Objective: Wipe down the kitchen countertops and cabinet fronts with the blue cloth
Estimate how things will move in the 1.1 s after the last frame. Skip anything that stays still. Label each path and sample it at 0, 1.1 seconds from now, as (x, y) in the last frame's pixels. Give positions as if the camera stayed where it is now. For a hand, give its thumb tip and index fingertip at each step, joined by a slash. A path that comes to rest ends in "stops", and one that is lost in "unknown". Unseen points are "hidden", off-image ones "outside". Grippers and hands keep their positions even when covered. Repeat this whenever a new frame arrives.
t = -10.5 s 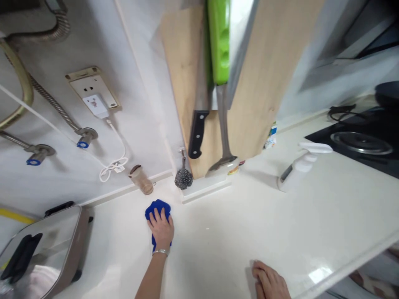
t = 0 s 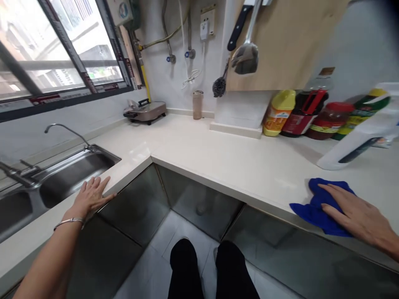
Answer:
left hand: (115, 189)/(109, 176) (109, 201)/(103, 185)

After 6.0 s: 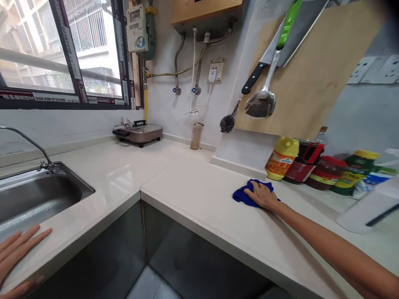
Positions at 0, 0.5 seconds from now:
blue cleaning cloth: (252, 194) (186, 172)
right hand: (244, 188)/(249, 183) (178, 170)/(185, 166)

